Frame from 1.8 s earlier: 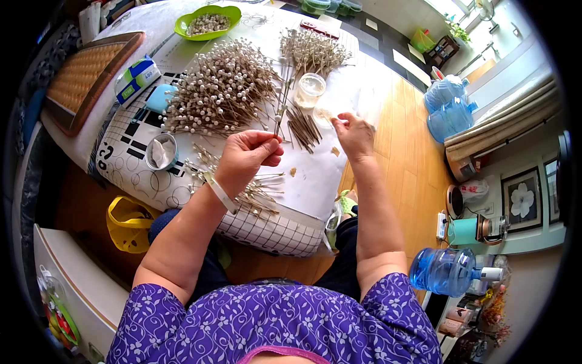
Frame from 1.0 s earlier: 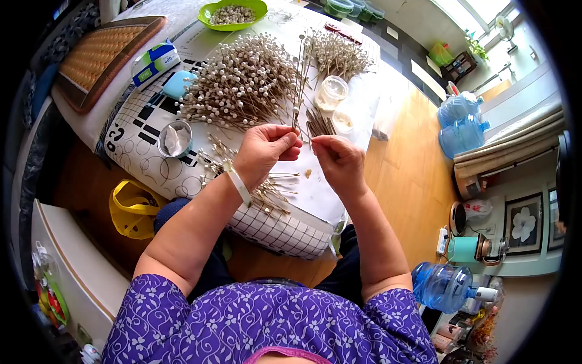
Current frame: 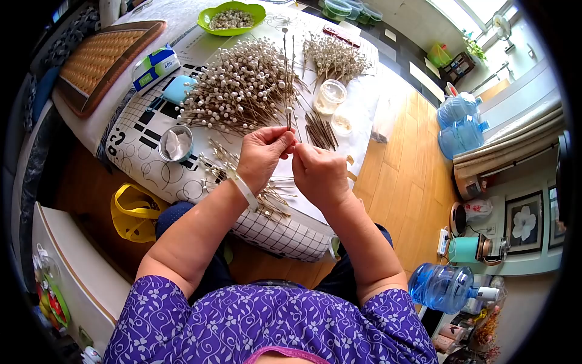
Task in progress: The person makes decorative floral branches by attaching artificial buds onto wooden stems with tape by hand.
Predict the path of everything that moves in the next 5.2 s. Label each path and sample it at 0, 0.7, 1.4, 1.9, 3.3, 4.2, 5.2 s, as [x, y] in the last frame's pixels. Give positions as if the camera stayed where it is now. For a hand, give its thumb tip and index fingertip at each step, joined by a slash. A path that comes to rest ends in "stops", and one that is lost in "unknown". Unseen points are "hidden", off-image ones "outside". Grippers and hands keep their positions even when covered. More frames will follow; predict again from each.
brown branch with white buds: [289, 89] [311, 110] [325, 109] [327, 110] [340, 111] [325, 110] [316, 118]
left hand: [291, 133]/[295, 132] [295, 140]/[300, 140] [300, 147]/[305, 151] [301, 146]/[308, 150] [302, 153]/[317, 141] [297, 153]/[297, 155] [298, 147]/[303, 148]
right hand: [299, 153]/[302, 157] [304, 135]/[300, 131] [310, 138]/[306, 136] [311, 137]/[310, 142] [321, 129]/[321, 135] [304, 137]/[305, 145] [316, 154]/[324, 123]

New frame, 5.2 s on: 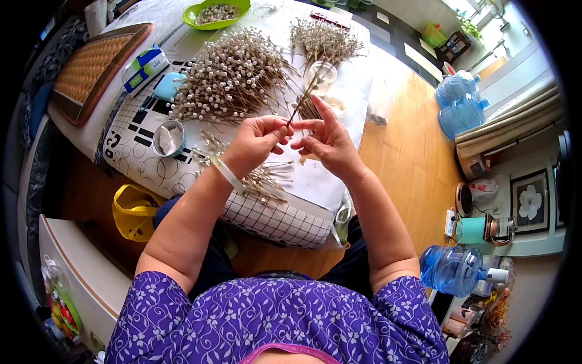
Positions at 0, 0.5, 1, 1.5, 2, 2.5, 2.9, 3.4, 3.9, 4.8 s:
brown branch with white buds: [303, 98] [301, 103] [296, 101] [307, 89] [293, 93] [293, 86] [304, 116] [328, 107] stops
strip of tan floral tape: hidden hidden hidden hidden [323, 145] [316, 138] [310, 131] [294, 132] [295, 130] [299, 134]
left hand: [287, 129]/[293, 130] [291, 130]/[298, 137] [290, 132]/[299, 137] [294, 137]/[304, 144] [285, 135]/[292, 146] [283, 131]/[292, 138] [291, 139]/[296, 144] [292, 141]/[296, 145] [294, 138]/[299, 133] [294, 142]/[295, 144]
right hand: [306, 136]/[313, 104] [372, 106]/[321, 94] [403, 139]/[327, 110] [313, 139]/[308, 130] [326, 152]/[322, 129] [307, 147]/[304, 138] [315, 134]/[312, 133] [302, 136]/[301, 135] stops

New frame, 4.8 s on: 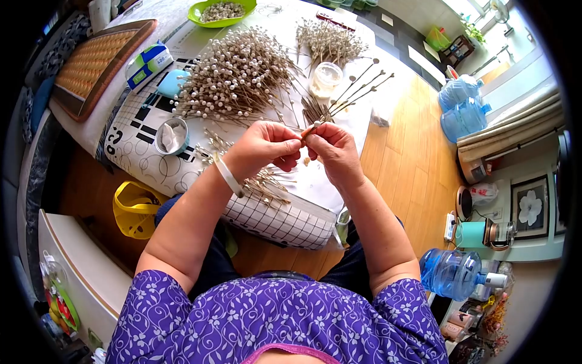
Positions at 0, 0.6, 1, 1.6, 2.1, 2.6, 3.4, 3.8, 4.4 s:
brown branch with white buds: [338, 106] [339, 106] [331, 102] [332, 105] [330, 102] [326, 103] [326, 103] [315, 101] [306, 102]
strip of tan floral tape: [305, 135] hidden hidden hidden hidden hidden hidden hidden [353, 144]
right hand: [309, 134]/[306, 136] [308, 134]/[306, 136] [311, 134]/[311, 138] [311, 134]/[308, 138] [306, 133]/[305, 138] [310, 135]/[306, 138] [309, 136]/[307, 142] [307, 135]/[305, 139] [302, 147]/[302, 148]

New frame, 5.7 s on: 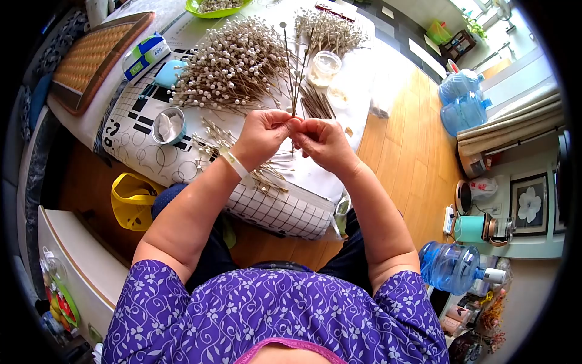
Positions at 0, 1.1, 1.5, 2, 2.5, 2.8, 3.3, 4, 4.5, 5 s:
brown branch with white buds: [296, 84] [301, 83] [304, 84] [328, 93] [320, 96] [338, 100] [342, 107] [360, 137] [377, 159] [376, 153]
strip of tan floral tape: [348, 132] [351, 131] [303, 132] [323, 156] [320, 155] hidden hidden hidden hidden hidden
single thin bud stem: hidden hidden hidden hidden hidden hidden [242, 111] [264, 110] [257, 105] [246, 71]
left hand: [298, 123]/[301, 124] [298, 123]/[301, 122] [297, 118]/[299, 119] [305, 130]/[309, 135] [306, 134]/[307, 138] [306, 155]/[309, 155] [307, 163]/[311, 163] [319, 186]/[322, 185] [327, 204]/[329, 205] [323, 203]/[328, 204]
right hand: [293, 134]/[294, 139] [298, 129]/[297, 130] [308, 130]/[305, 133] [314, 115]/[313, 121] [311, 116]/[308, 123] [280, 87]/[281, 87] [239, 107]/[250, 101] [269, 108]/[273, 108] [261, 109]/[267, 110] [247, 61]/[250, 65]

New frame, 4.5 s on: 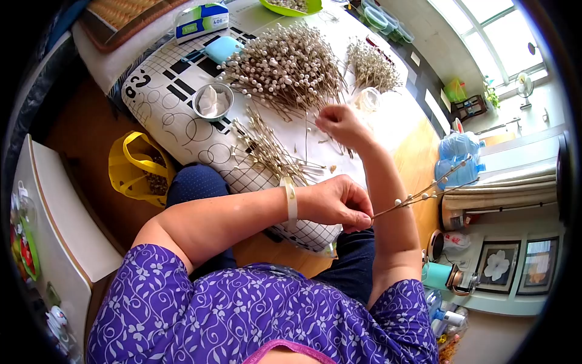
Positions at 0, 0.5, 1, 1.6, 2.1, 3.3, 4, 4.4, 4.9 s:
brown branch with white buds: [415, 197] [417, 193] [418, 198] [416, 251] [417, 245] [420, 237] [415, 221] [382, 142] [380, 138]
thin forked sprig with white buds: hidden hidden hidden hidden hidden hidden [360, 138] [388, 153] [384, 144]
single thin bud stem: [315, 116] [314, 82] hidden hidden hidden hidden hidden hidden hidden
left hand: [368, 223]/[367, 224] [366, 221]/[367, 223] [367, 229]/[368, 230] [363, 267]/[363, 266] [362, 262]/[363, 260] [363, 256]/[363, 254] [362, 237]/[365, 235] [355, 175]/[356, 178] [357, 181]/[359, 179]
right hand: [318, 122]/[321, 125] [319, 74]/[318, 78] [359, 144]/[357, 147] [326, 169]/[328, 167] [288, 170]/[296, 168] [305, 151]/[305, 148] [358, 146]/[355, 146] [386, 158]/[381, 155] [376, 160]/[370, 159]

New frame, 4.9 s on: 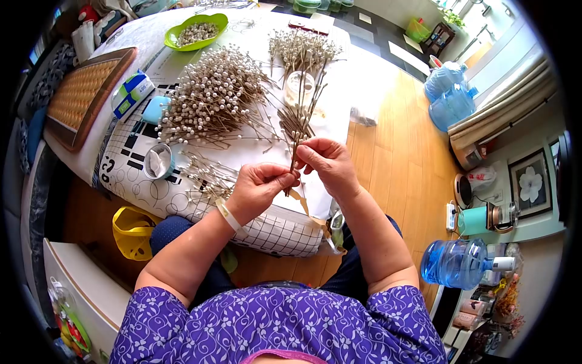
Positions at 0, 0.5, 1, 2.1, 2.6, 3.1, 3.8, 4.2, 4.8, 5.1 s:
brown branch with white buds: [299, 123] [288, 116] [300, 130] [320, 140] [322, 139] [325, 137] [330, 145] [333, 146] [336, 151] [324, 133]
strip of tan floral tape: [301, 200] [310, 204] [309, 209] [313, 207] [316, 204] [315, 203] [313, 203] [315, 202] [314, 205] [313, 199]
thin forked sprig with white buds: [305, 127] [316, 128] [317, 129] [307, 131] [306, 129] [299, 127] [311, 127] [302, 149] [316, 147] [302, 130]
left hand: [292, 179]/[297, 175] [291, 176]/[297, 176] [293, 182]/[299, 180] [298, 193]/[300, 191] [296, 191]/[299, 191] [295, 191]/[297, 190] [293, 189]/[294, 186] [295, 190]/[295, 186] [297, 196]/[299, 192] [293, 184]/[292, 180]
right hand: [302, 149]/[298, 150] [311, 145]/[309, 146] [310, 144]/[306, 146] [305, 141]/[302, 143] [310, 141]/[303, 144] [312, 138]/[302, 143] [310, 139]/[305, 144] [310, 134]/[304, 143] [308, 137]/[299, 141] [302, 145]/[297, 151]

